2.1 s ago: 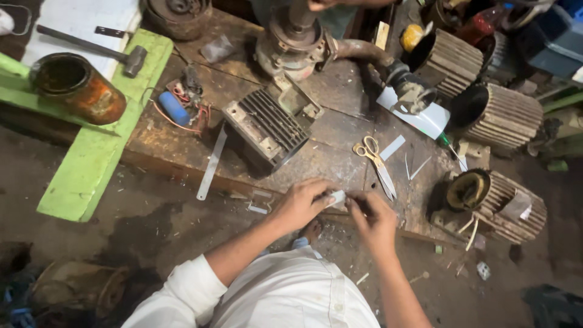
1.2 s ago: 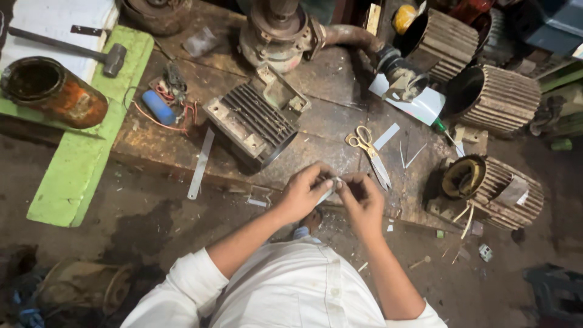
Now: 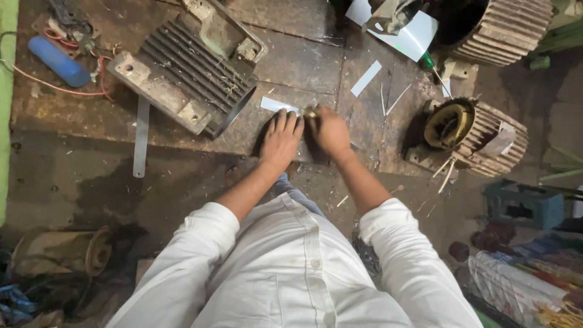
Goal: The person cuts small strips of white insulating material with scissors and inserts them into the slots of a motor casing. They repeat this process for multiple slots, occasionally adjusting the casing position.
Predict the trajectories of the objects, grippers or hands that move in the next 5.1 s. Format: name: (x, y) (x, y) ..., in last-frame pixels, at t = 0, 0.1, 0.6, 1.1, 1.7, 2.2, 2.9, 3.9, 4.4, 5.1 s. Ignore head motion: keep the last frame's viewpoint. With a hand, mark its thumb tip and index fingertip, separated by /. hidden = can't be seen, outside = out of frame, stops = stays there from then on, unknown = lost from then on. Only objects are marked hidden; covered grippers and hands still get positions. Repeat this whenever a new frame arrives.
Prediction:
gold-handled scissors: (314, 116) (311, 119) (310, 123) (334, 126) (339, 130) (346, 128) (318, 117) (331, 102) stops
ribbed motor casing: (189, 75) (189, 75) (189, 75) (189, 75) (189, 75) (189, 75) (189, 75) (189, 75) (189, 75) (205, 75)
white insulation strip: (278, 106) (280, 106) (280, 107) (304, 108) (317, 127) (325, 127) (283, 107) (279, 105) (306, 125) (232, 113)
left hand: (294, 135)/(299, 118) (294, 135)/(300, 117) (295, 136)/(298, 123) (316, 138)/(322, 131) (315, 120)/(305, 106) (320, 113)/(319, 109) (300, 134)/(305, 122) (304, 130)/(310, 120) (294, 115)/(291, 96) (198, 76)/(185, 57)
right hand: (313, 116)/(317, 107) (311, 116)/(315, 108) (314, 117)/(313, 108) (322, 113)/(319, 112) (323, 125)/(323, 116) (331, 122)/(331, 120) (314, 117)/(321, 112) (319, 100)/(332, 90) (300, 129)/(309, 112) (225, 112)/(226, 106)

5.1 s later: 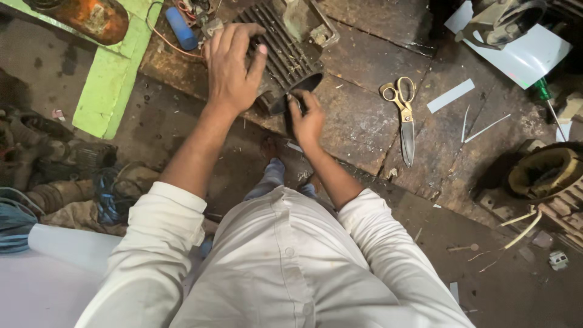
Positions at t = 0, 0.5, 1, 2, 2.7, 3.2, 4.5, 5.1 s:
left hand: (265, 48)/(260, 31) (265, 49)/(260, 32) (265, 49)/(260, 32) (266, 51)/(261, 33) (223, 25)/(224, 20) (239, 32)/(238, 20) (152, 11)/outside (332, 102)/(333, 82)
right hand: (289, 96)/(292, 91) (288, 96)/(297, 89) (293, 109)/(300, 103) (291, 95)/(302, 86) (292, 92)/(305, 80) (297, 93)/(307, 83) (434, 98)/(463, 83) (435, 100)/(454, 81)

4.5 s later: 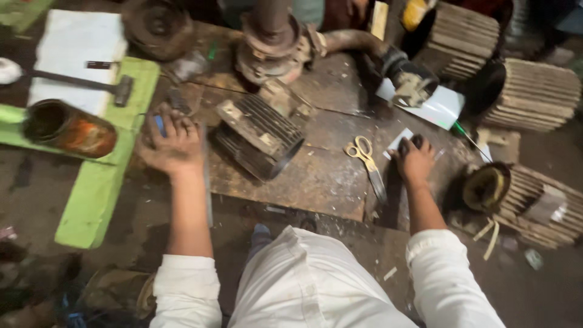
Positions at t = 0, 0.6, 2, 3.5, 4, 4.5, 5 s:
white insulation strip: (399, 142) (395, 148) (293, 189) (337, 206) (370, 219) (370, 225) (357, 219)
left hand: (149, 128)/(158, 110) (316, 173)/(314, 158) (292, 187)/(292, 179) (338, 211)/(334, 190) (358, 223)/(361, 211) (354, 216)/(359, 211) (351, 210)/(348, 201)
right hand: (387, 149)/(404, 134) (389, 151)/(398, 135) (301, 197)/(302, 190) (349, 202)/(350, 195) (368, 212)/(371, 204) (377, 232)/(378, 223) (362, 209)/(364, 205)

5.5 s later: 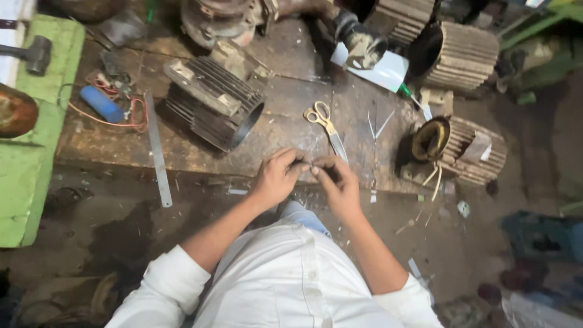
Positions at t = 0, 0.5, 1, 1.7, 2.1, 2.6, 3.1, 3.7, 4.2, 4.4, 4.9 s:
gold-handled scissors: (329, 128) (324, 123) (313, 135) (322, 133) (338, 138) (339, 139) (337, 145) (310, 144) (309, 144) (309, 149) (323, 127)
white insulation strip: (307, 166) (272, 134) (282, 134) (277, 130) (306, 144) (308, 146) (315, 144) (277, 137) stops
left hand: (304, 166)/(302, 160) (296, 155)/(297, 150) (295, 158)/(299, 141) (297, 150)/(304, 143) (312, 171)/(308, 165) (309, 137)/(306, 131) (312, 144)/(307, 137) (296, 158)/(298, 150) (291, 161)/(297, 145) (294, 158)/(298, 148) (298, 133)/(303, 124)
right hand: (314, 171)/(316, 167) (320, 130)/(329, 114) (311, 138)/(314, 128) (311, 131)/(317, 130) (314, 137)/(315, 131) (321, 139)/(324, 134) (316, 146)/(321, 144) (308, 146)/(314, 138) (303, 146)/(306, 140) (309, 140)/(307, 132) (316, 130)/(326, 111)

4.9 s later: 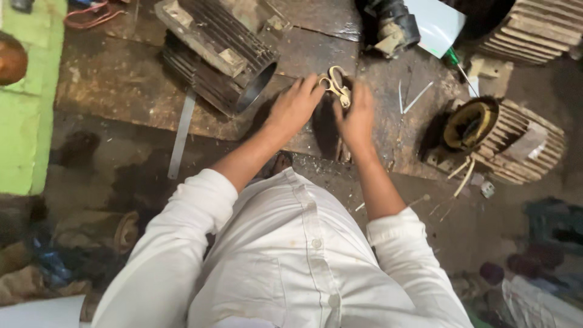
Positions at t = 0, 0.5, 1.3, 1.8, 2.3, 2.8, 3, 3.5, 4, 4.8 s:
ribbed motor casing: (221, 55) (221, 55) (230, 54) (233, 51) (228, 50) (218, 55) (214, 57) (216, 58) (223, 64) (245, 91)
white insulation strip: (291, 102) (289, 100) hidden hidden (242, 103) hidden hidden hidden hidden hidden
left hand: (313, 100)/(319, 90) (274, 86)/(272, 75) (240, 76)/(256, 52) (242, 77)/(256, 52) (217, 71)/(203, 43) (165, 36)/(153, 31) (161, 39)/(153, 34) (164, 43)/(152, 31) (183, 60)/(154, 53) (193, 52)/(189, 51)
right hand: (334, 98)/(348, 77) (286, 109)/(292, 93) (238, 97)/(238, 95) (240, 101)/(244, 98) (244, 110)/(249, 107) (240, 105)/(249, 103) (236, 102)/(249, 93) (238, 116)/(249, 104) (243, 114)/(256, 106) (342, 126)/(358, 108)

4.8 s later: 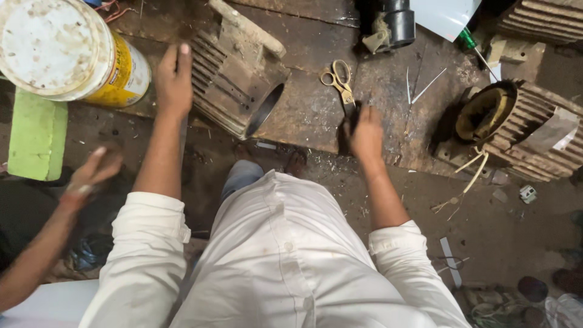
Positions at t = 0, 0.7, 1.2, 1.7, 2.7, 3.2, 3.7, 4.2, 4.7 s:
gold-handled scissors: (346, 96) (251, 145) (237, 145) (270, 125) (366, 134) (382, 106) (383, 105) (386, 106) hidden
ribbed motor casing: (235, 80) (224, 80) (227, 84) (245, 83) hidden hidden (300, 61) (301, 63) (286, 54)
left hand: (186, 43)/(186, 44) (176, 77)/(176, 70) (177, 93)/(180, 92) (223, 10)/(224, 29) unknown
right hand: (345, 118)/(363, 99) (264, 147)/(262, 123) (255, 152)/(262, 132) (253, 129)/(262, 115) (363, 149)/(380, 137) (385, 117)/(395, 102) (384, 118)/(393, 103) (387, 118)/(397, 104) (366, 111)/(364, 94)

